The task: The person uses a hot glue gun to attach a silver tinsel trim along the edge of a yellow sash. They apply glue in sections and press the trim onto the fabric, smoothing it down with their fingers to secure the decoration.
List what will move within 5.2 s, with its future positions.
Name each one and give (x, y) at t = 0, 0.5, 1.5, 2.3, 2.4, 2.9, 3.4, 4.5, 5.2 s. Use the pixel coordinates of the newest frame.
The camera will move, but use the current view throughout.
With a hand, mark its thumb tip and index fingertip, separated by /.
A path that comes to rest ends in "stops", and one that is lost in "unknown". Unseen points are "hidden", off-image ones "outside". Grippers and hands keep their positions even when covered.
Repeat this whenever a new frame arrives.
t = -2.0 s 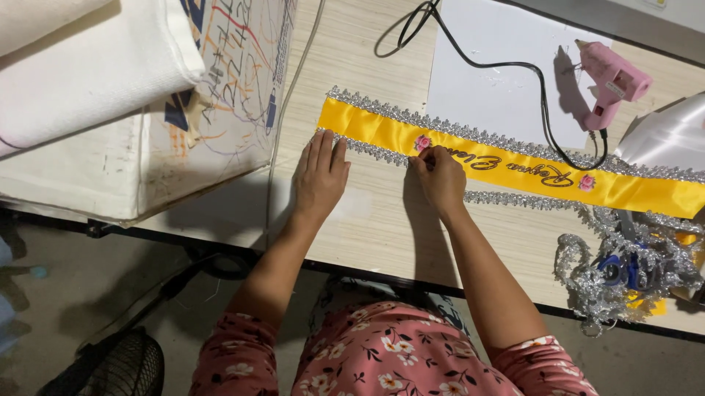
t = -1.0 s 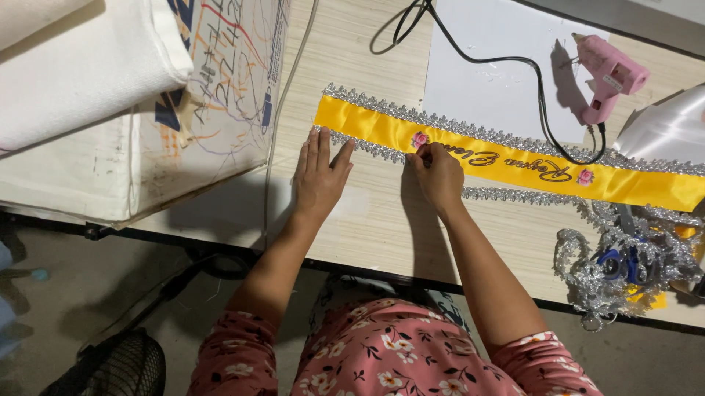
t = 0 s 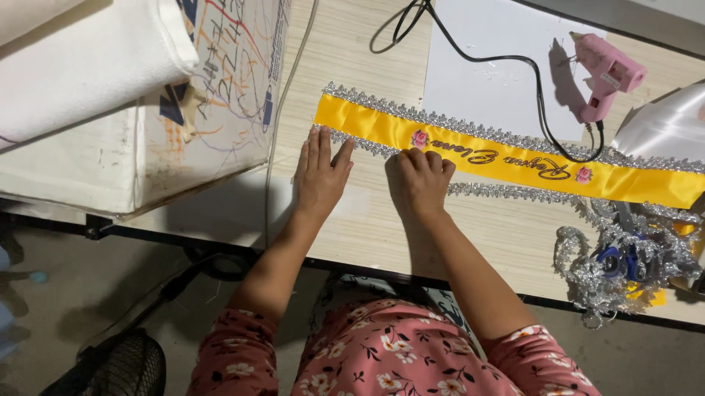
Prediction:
left hand: (352, 164)/(351, 138) (352, 165)/(351, 139) (350, 165)/(352, 140) (346, 163)/(362, 141) (345, 162)/(361, 141) (336, 165)/(363, 144) (336, 166)/(355, 144) (395, 179)/(402, 159) (385, 177)/(394, 157)
right hand: (406, 163)/(405, 154) (401, 171)/(399, 153) (399, 177)/(390, 150) (390, 174)/(378, 146) (395, 173)/(380, 145) (398, 177)/(391, 152) (413, 173)/(414, 159) (511, 212)/(522, 202) (555, 210)/(558, 208)

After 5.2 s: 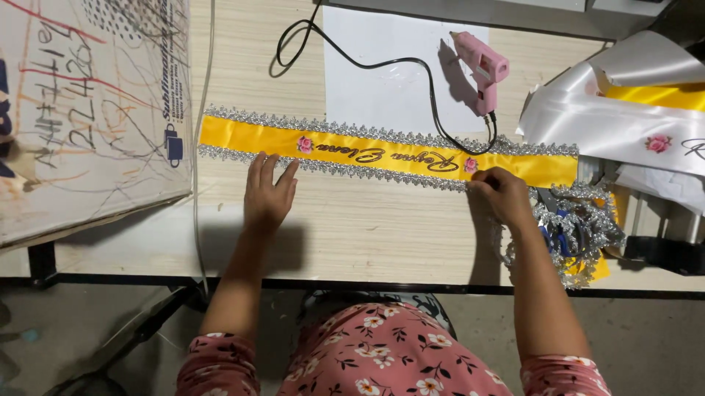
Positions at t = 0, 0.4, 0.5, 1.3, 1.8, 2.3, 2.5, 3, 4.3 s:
silver tinsel trim: (435, 183) (410, 198) (399, 197) (462, 206) (521, 227) (544, 234) (563, 238) (539, 245) (523, 242)
blue-handled scissors: (556, 229) (556, 229) (556, 229) (514, 224) (514, 235) (524, 231) (540, 217) (555, 216) (648, 254)
left hand: (295, 182)/(296, 161) (356, 189)/(352, 199) (372, 187)/(373, 196) (451, 230)/(463, 203) (504, 230)/(525, 217) (507, 222)/(541, 222) (501, 210)/(541, 215) (522, 224)/(545, 224) (467, 225)/(495, 210)
right hand: (472, 185)/(477, 183) (407, 218)/(410, 212) (371, 228)/(369, 217) (514, 237)/(547, 220) (548, 234)/(541, 226) (567, 231)/(567, 221) (611, 249)/(612, 243) (565, 211)/(572, 194) (677, 247)/(682, 243)

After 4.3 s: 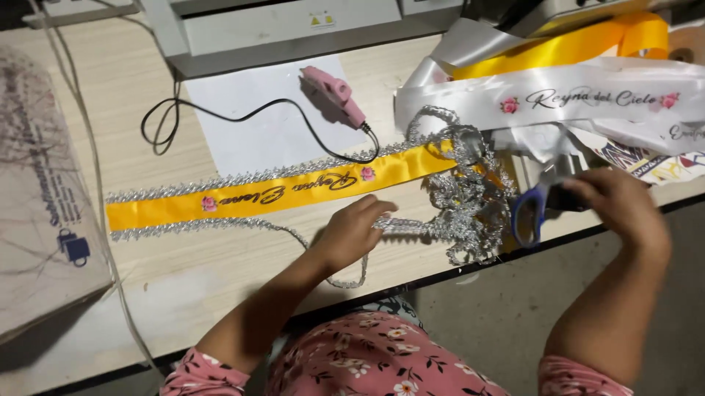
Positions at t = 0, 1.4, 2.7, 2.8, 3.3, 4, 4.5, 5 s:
pink hot glue gun: (335, 95) (335, 95) (335, 95) (335, 95) (335, 95) (335, 95) (328, 78) (339, 66)
silver tinsel trim: (430, 228) (364, 224) (335, 210) (336, 222) (360, 253) (368, 246) (337, 257) (335, 259)
blue-handled scissors: (542, 198) (443, 194) stops
yellow satin sash: (291, 191) (291, 191) (291, 191) (291, 191) (272, 195) (274, 190) (287, 191) (287, 191)
left hand: (379, 229)/(397, 208) (215, 237)/(208, 224) (184, 231)/(192, 227) (176, 231)/(182, 228) (163, 226)/(158, 225) (201, 228)/(189, 220) (193, 230)/(183, 224) (187, 229)/(181, 223)
right hand: (566, 183)/(571, 177) (310, 215)/(309, 211) (374, 204)/(377, 201) (383, 214)/(387, 210) (232, 241)/(216, 222) (255, 223)/(249, 214) (346, 92)/(353, 77) (360, 77)/(367, 69)

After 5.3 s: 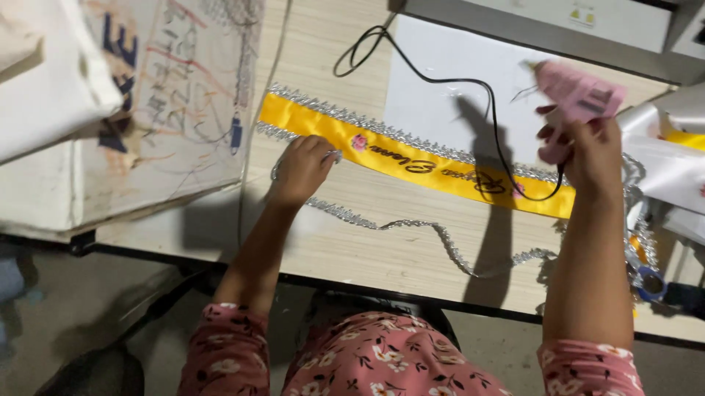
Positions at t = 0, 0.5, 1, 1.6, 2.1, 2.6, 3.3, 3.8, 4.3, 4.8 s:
pink hot glue gun: (577, 103) (520, 113) outside (548, 100) (547, 101) (547, 101) (542, 100) (530, 83) (614, 69) (478, 136)
silver tinsel trim: (463, 264) (459, 260) (462, 259) (468, 263) (468, 264) (471, 249) (472, 254) (471, 254) (470, 254) (464, 244)
yellow satin sash: (437, 172) (437, 172) (437, 172) (437, 172) (437, 172) (452, 160) stops
left hand: (333, 156)/(330, 151) (330, 159)/(329, 155) (332, 161)/(330, 158) (332, 162)/(332, 156) (333, 162)/(332, 156) (346, 163)/(346, 158) (350, 166)/(347, 159) (349, 167)/(345, 160) (346, 163)/(343, 157) (344, 154)/(342, 152)
right hand: (563, 119)/(565, 98) (515, 121)/(513, 105) outside (545, 118)/(547, 99) (544, 190)/(551, 178) (537, 189)/(550, 173) (535, 115)/(554, 93) (523, 102)/(533, 82) (587, 88)/(593, 64) (485, 151)/(481, 134)

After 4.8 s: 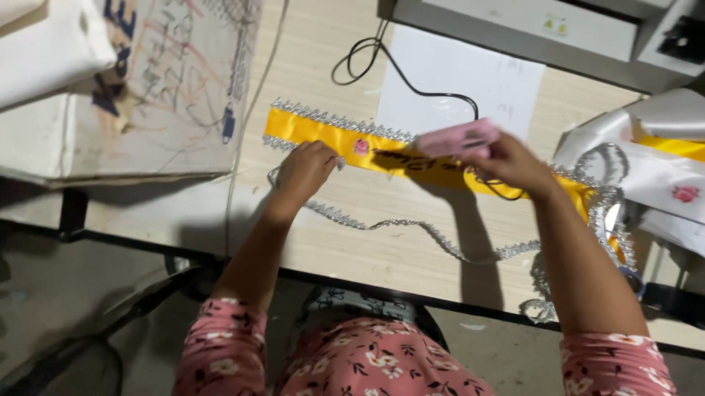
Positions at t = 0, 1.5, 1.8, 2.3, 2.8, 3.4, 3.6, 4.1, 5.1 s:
pink hot glue gun: (459, 142) (368, 139) (368, 137) (367, 137) (374, 139) (388, 143) (392, 144) (405, 148) (425, 157)
right hand: (468, 157)/(464, 142) (376, 153)/(386, 143) (375, 151)/(384, 141) (374, 153)/(387, 144) (381, 154)/(393, 146) (395, 157)/(407, 149) (398, 158)/(410, 150) (411, 163)/(422, 153) (430, 172)/(438, 162)

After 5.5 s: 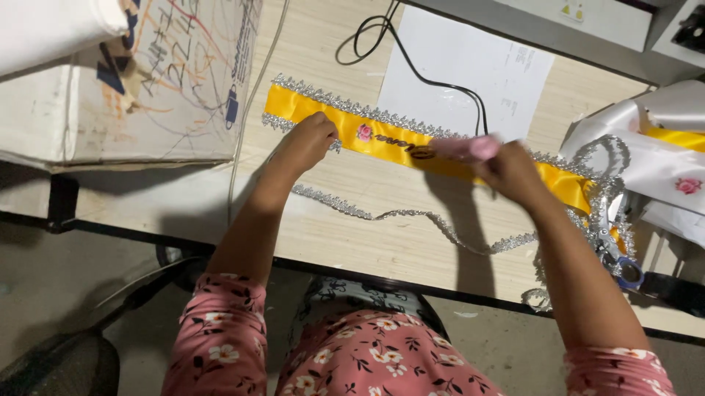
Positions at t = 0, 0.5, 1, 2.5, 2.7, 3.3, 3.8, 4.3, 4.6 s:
pink hot glue gun: (468, 150) (548, 85) (536, 92) stops
silver tinsel trim: (453, 238) (459, 237) (451, 235) (445, 234) (447, 234) (417, 225) (414, 221) stops
left hand: (331, 138)/(333, 138) (334, 145)/(336, 135) (315, 130)/(317, 125) (310, 169)/(321, 150) (311, 173)/(323, 152) (315, 171)/(331, 151) stops
right hand: (475, 163)/(470, 151) (536, 108)/(549, 90) (331, 167)/(332, 154) (358, 177)/(355, 168) (372, 176)/(373, 166) (395, 181)/(395, 180) (401, 170)/(405, 175) stops

